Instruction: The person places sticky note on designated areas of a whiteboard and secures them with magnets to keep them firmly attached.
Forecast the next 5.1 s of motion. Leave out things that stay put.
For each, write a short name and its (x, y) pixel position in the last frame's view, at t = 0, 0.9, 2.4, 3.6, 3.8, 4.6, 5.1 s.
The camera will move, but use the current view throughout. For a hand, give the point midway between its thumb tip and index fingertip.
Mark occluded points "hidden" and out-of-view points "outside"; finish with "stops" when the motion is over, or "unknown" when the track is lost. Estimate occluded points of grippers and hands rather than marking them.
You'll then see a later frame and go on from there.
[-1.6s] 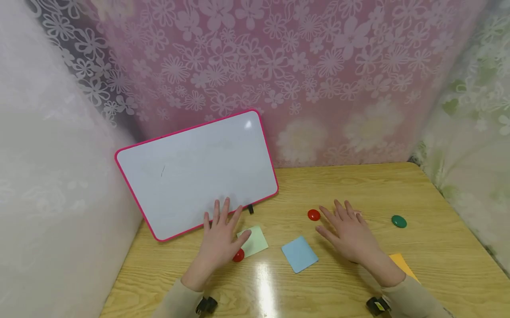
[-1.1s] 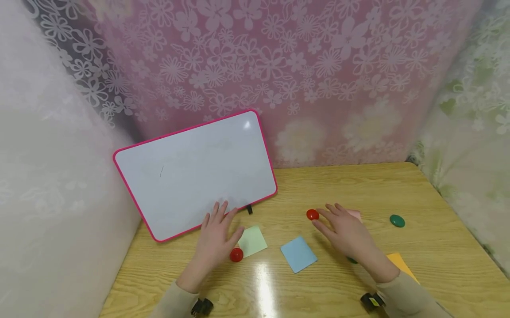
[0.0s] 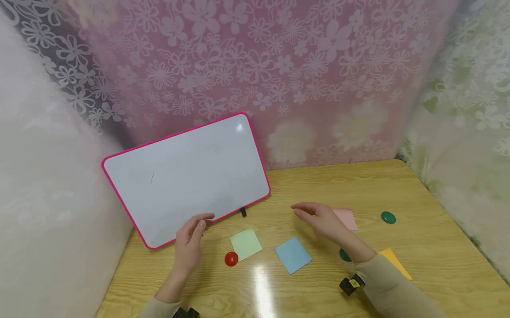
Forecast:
pink-framed whiteboard: (190, 180) (190, 180) (190, 179) (192, 178) (195, 178) (209, 175) (218, 172)
left hand: (215, 218) (152, 217) (139, 222) (143, 223) (145, 222) (158, 215) (167, 210)
right hand: (298, 208) (281, 190) (268, 168) (270, 170) (272, 170) (284, 172) (293, 173)

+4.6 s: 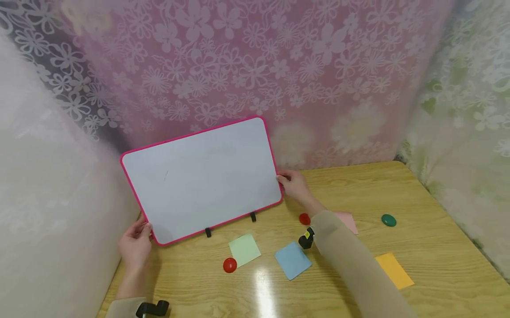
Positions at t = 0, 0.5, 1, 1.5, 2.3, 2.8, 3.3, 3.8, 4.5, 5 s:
pink-framed whiteboard: (206, 179) (215, 177) (229, 174) (238, 172) (248, 169) stops
left hand: (155, 220) (164, 216) (176, 211) (184, 205) (192, 197) (194, 195) (195, 195) (193, 195) (193, 202) (196, 209)
right hand: (282, 176) (291, 176) (303, 176) (311, 178) (320, 179) (322, 180) (322, 179) (322, 179) (323, 182) (329, 185)

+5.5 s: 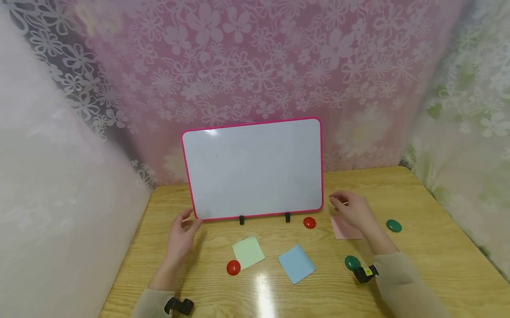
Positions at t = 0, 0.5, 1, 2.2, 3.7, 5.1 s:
left hand: (203, 214) (212, 218) (227, 226) (252, 237) (255, 242) (253, 242)
right hand: (335, 197) (343, 206) (351, 207) (386, 220) unknown

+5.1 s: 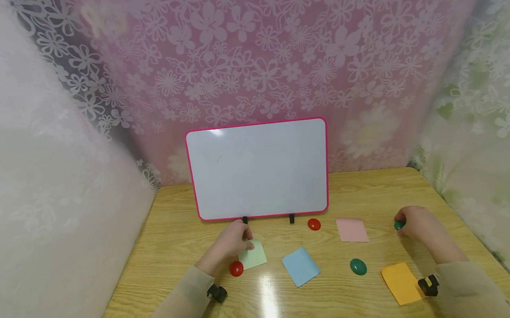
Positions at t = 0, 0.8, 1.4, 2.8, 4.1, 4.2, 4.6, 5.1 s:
light green sticky note: (252, 254) (251, 253) (250, 251) (250, 244) (242, 238) (242, 239) (244, 238) (241, 235)
round green magnet: (399, 225) (400, 225) (400, 227) (377, 218) (350, 213) (348, 213) (344, 213) (337, 210)
left hand: (257, 243) (256, 240) (253, 237) (249, 231) (239, 226) (239, 226) (240, 226) (238, 221)
right hand: (402, 226) (402, 225) (403, 228) (375, 217) (350, 213) (349, 212) (345, 212) (338, 211)

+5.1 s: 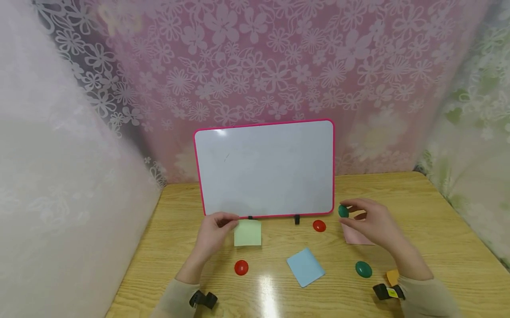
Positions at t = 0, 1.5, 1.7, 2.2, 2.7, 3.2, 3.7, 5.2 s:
light green sticky note: (248, 233) (238, 212) (237, 212) (237, 212) (237, 211) (236, 205) (236, 199) (237, 184)
round green magnet: (343, 211) (304, 209) (299, 210) (284, 219) (275, 218) (267, 205) (264, 193) (250, 176)
left hand: (244, 220) (235, 200) (234, 199) (234, 199) (233, 199) (231, 193) (231, 188) (233, 173)
right hand: (344, 212) (306, 210) (302, 212) (286, 221) (278, 221) (269, 208) (266, 195) (253, 178)

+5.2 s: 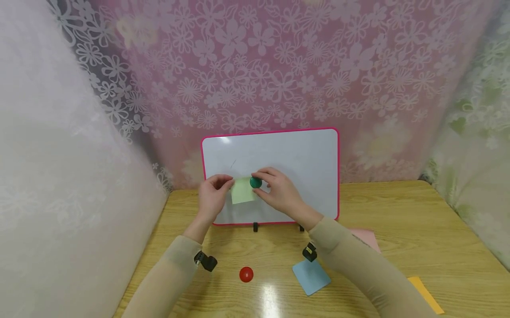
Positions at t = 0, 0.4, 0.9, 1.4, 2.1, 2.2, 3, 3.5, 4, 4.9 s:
light green sticky note: (243, 190) (243, 186) (241, 182) (240, 177) (237, 170) (237, 170) (235, 166) stops
round green magnet: (256, 182) (253, 176) (249, 173) (247, 166) (243, 161) (243, 161) (239, 154) (237, 151) stops
left hand: (239, 179) (238, 175) (237, 171) (236, 165) (233, 159) (233, 159) (232, 153) stops
right hand: (258, 184) (256, 178) (252, 174) (249, 168) (245, 163) (245, 162) (242, 156) (240, 152) stops

